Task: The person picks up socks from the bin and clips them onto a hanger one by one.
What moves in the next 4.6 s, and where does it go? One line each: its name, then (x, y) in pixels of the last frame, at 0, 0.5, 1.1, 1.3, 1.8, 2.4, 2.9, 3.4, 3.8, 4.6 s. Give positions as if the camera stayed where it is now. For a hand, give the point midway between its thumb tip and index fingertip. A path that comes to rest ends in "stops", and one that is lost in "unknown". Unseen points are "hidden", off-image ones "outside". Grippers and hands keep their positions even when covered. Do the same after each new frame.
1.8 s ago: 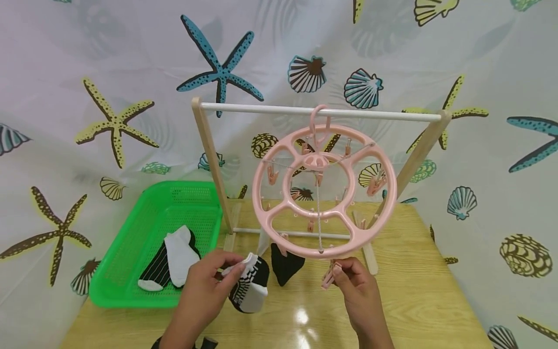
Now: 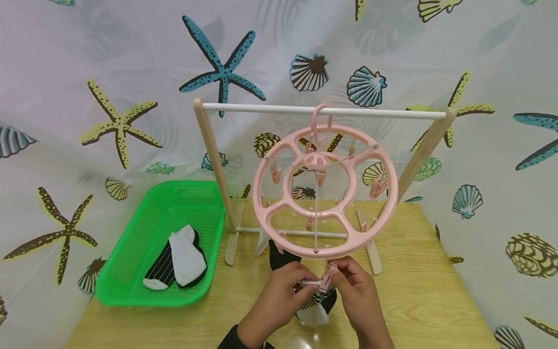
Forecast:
black and white patterned sock: (316, 306) (314, 302) (285, 277) stops
left hand: (320, 280) (316, 277) (301, 257) (301, 246) (302, 247) (298, 247) (288, 241) (278, 236) (275, 235) (273, 233)
right hand: (327, 262) (323, 263) (325, 262) (325, 263) (325, 262) (327, 260) (341, 259) (362, 240) (352, 237) (347, 248)

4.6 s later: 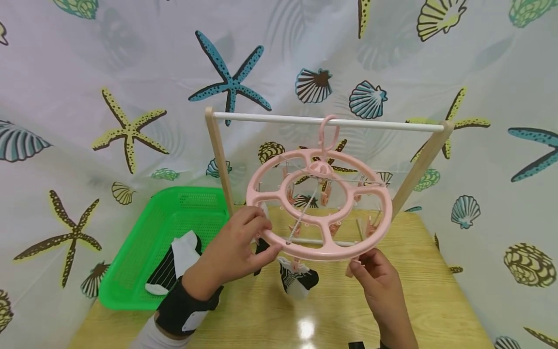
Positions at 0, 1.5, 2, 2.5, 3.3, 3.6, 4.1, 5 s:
white ankle sock: (186, 253) (186, 253) (186, 253) (186, 253) (193, 254) (195, 254) (204, 229) (237, 249)
left hand: (279, 237) (271, 241) (241, 237) (192, 235) unknown
right hand: (350, 253) (349, 260) (348, 261) (345, 260) stops

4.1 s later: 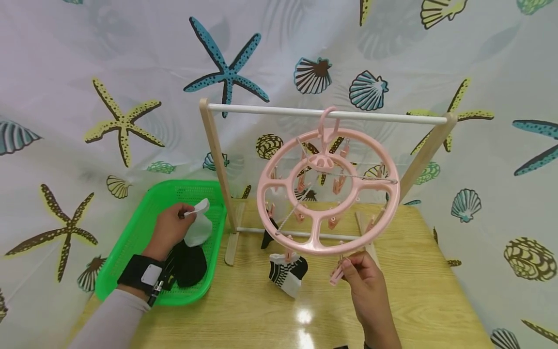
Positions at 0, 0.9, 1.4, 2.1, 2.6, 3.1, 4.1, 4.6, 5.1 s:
white ankle sock: (198, 226) (232, 248) (293, 291) (321, 300) (323, 304) (322, 301) (322, 297) stops
left hand: (200, 211) (231, 240) (285, 280) (322, 279) (323, 274) (321, 272) (312, 249) (315, 248) (309, 244)
right hand: (342, 258) (342, 258) (341, 259) (338, 260) (335, 261) (331, 261) (329, 262) (331, 260) (339, 258)

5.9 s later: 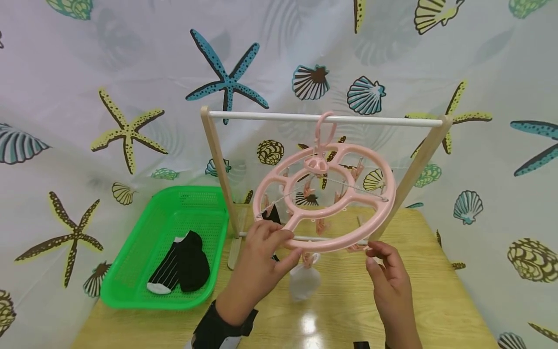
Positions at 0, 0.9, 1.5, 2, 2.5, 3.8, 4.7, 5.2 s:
plain black ankle sock: (193, 263) (193, 263) (193, 263) (193, 263) (193, 263) (195, 268) (201, 259) (208, 251)
left hand: (299, 242) (289, 239) (282, 238) (278, 237) (244, 241) (193, 244) (215, 232) (216, 242)
right hand: (366, 246) (350, 243) (345, 250) (341, 255) stops

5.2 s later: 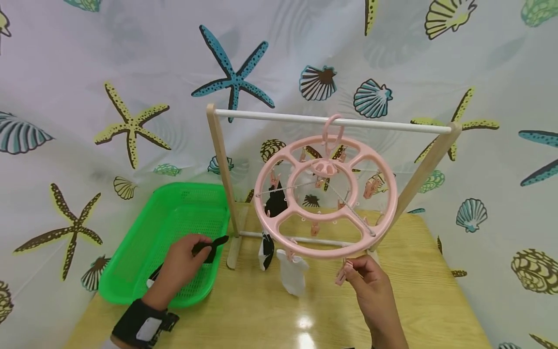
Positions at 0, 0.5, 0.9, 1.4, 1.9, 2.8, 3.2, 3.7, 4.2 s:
plain black ankle sock: (209, 249) (227, 276) (247, 287) (292, 307) (313, 300) (326, 295) (328, 294) (331, 288) (331, 288)
left hand: (217, 241) (231, 272) (263, 287) (295, 299) (311, 288) (328, 274) (327, 273) (315, 266) (310, 248)

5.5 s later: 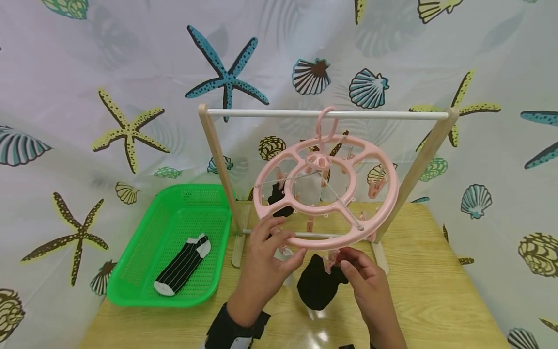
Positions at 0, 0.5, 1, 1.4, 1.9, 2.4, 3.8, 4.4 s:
left hand: (301, 241) (295, 240) (288, 237) (280, 235) (278, 232) (278, 230) (234, 224) (205, 225)
right hand: (339, 251) (380, 232) (363, 224) (358, 234) (363, 237) (355, 239) (352, 247) (351, 247)

